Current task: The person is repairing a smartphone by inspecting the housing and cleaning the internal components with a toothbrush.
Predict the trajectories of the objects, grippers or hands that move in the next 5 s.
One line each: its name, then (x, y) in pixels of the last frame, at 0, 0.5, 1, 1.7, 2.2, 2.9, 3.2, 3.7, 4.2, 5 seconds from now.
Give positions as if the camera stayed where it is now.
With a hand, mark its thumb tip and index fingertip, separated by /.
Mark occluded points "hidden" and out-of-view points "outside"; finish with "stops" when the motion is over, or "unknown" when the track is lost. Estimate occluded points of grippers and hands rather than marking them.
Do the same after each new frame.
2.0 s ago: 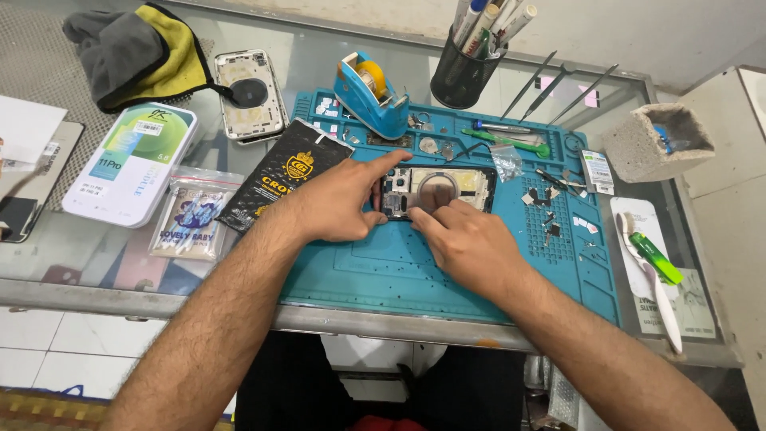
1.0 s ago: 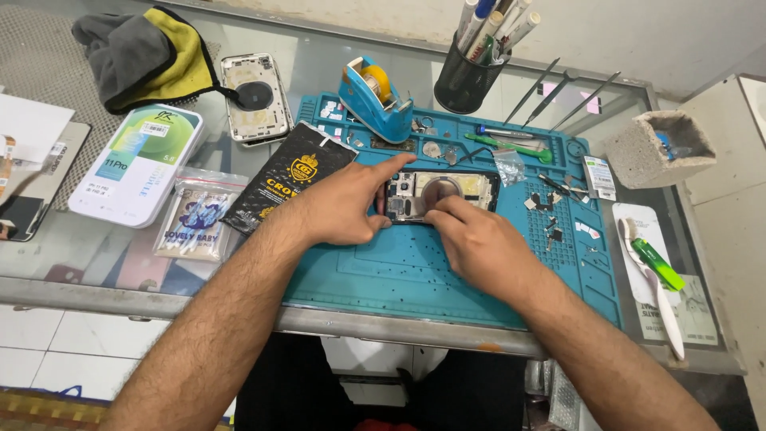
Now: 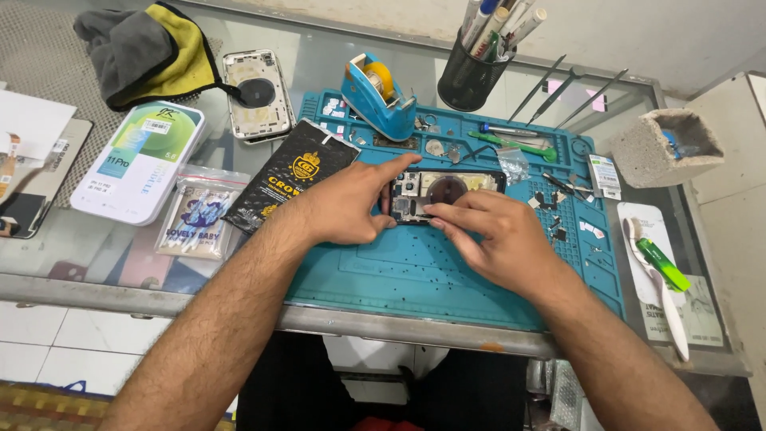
right hand: (437, 219)/(428, 212) (443, 224)/(434, 222) (438, 239)/(427, 223) (452, 232)/(435, 223) (453, 237)/(432, 226) (450, 242)/(426, 225) (447, 232)/(424, 221) (446, 229)/(432, 223) (440, 228)/(428, 217) (440, 226)/(435, 221)

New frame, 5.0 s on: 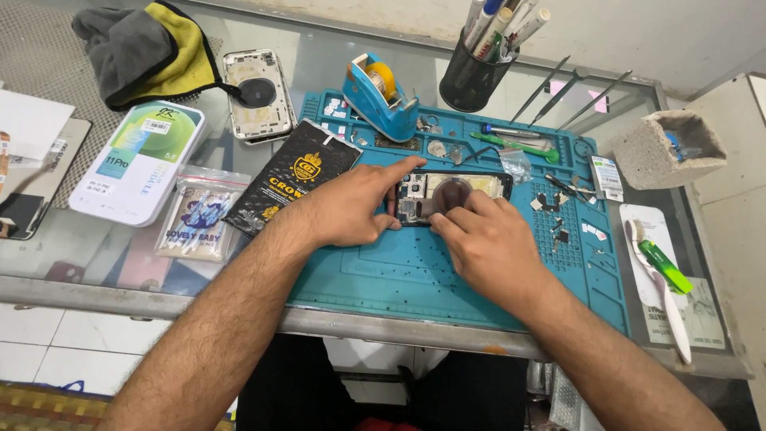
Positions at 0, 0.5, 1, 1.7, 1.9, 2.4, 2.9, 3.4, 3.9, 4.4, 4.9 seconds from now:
right hand: (443, 227)/(438, 223) (446, 228)/(439, 225) (436, 229)/(426, 221) (450, 239)/(437, 232) (449, 233)/(437, 223) (474, 224)/(455, 203) (456, 232)/(444, 223) (462, 236)/(444, 226) (457, 247)/(435, 233) (449, 238)/(428, 230) (454, 227)/(441, 220)

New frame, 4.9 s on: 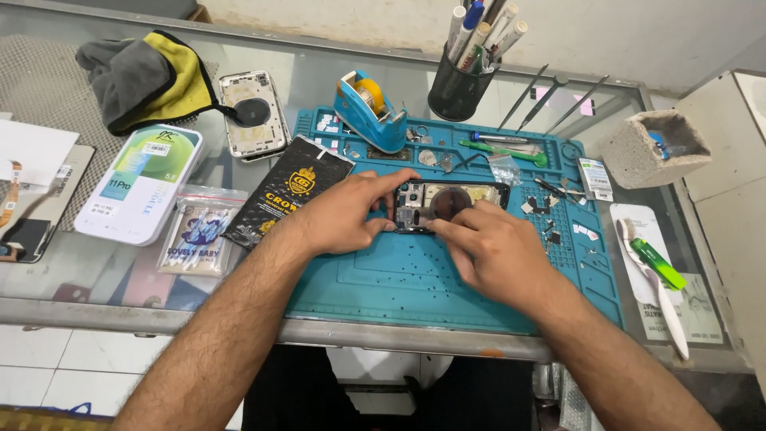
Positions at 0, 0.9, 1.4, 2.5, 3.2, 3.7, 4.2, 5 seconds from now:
right hand: (446, 233)/(433, 227) (456, 244)/(432, 244) (442, 240)/(423, 242) (437, 241)/(418, 230) (425, 238)/(417, 231) (425, 230)/(416, 227) (428, 231)/(419, 224) (433, 252)/(423, 243)

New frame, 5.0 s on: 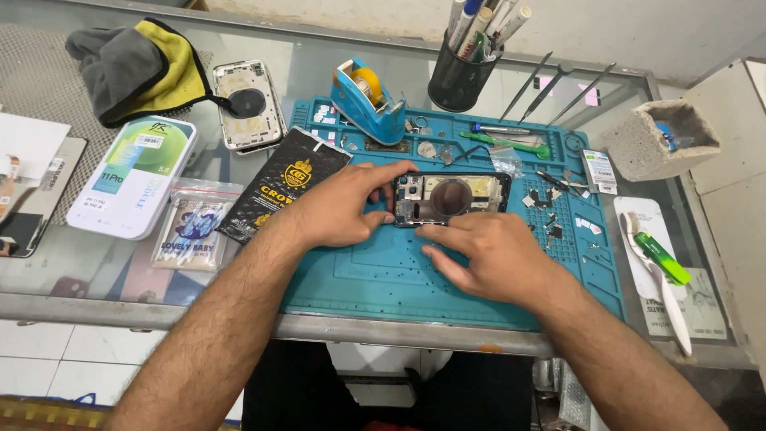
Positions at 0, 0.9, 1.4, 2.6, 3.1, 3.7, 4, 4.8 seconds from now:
black phone housing: (451, 199) (445, 196) (442, 190) (415, 167) stops
thin black pry tool: hidden (507, 198) (532, 183) (463, 211) (452, 204) (444, 214) (450, 213) (433, 218)
left hand: (389, 217)/(413, 161) (382, 205)/(406, 157) (392, 210)/(416, 168) (415, 103)/(453, 143) (428, 114)/(454, 149) (431, 104)/(462, 163) (406, 107)/(453, 158) (420, 114)/(455, 158)
right hand: (430, 246)/(420, 237) (485, 193)/(494, 163) (502, 171)/(502, 164) (469, 214)/(442, 209) (461, 202)/(439, 210) (451, 214)/(437, 222) stops

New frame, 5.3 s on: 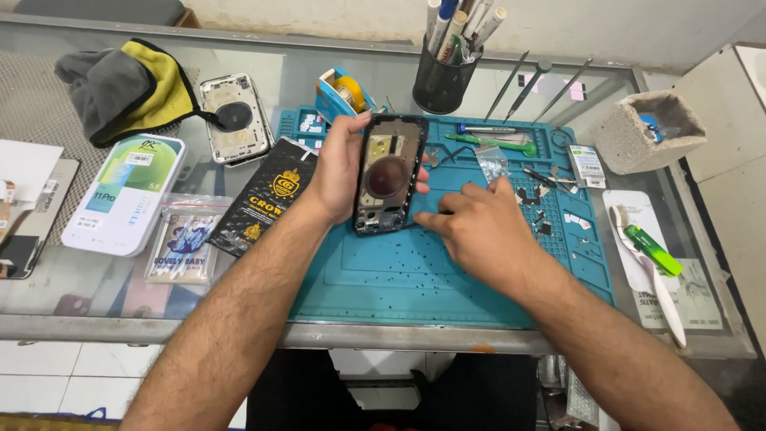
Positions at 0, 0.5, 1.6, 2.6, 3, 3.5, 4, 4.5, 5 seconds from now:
black phone housing: (390, 175) (385, 176) (381, 176) (368, 164) (365, 161) stops
thin black pry tool: (413, 224) (436, 219) (411, 227) (414, 220) (407, 214) (413, 215) (412, 211) (410, 210) (414, 221)
left hand: (380, 118)/(423, 134) (373, 120)/(414, 141) (359, 117)/(407, 138) (333, 105)/(397, 133) (328, 101)/(392, 123) (326, 103)/(389, 120) (327, 102)/(392, 120) (324, 104)/(394, 126) (328, 103)/(390, 118)
right hand: (440, 219)/(420, 223) (446, 225)/(427, 226) (436, 223)/(418, 225) (425, 226)/(420, 218) (422, 218)/(418, 216) (420, 224)/(416, 210) (422, 216)/(416, 209) (420, 212)/(416, 208) (409, 223)/(396, 214)

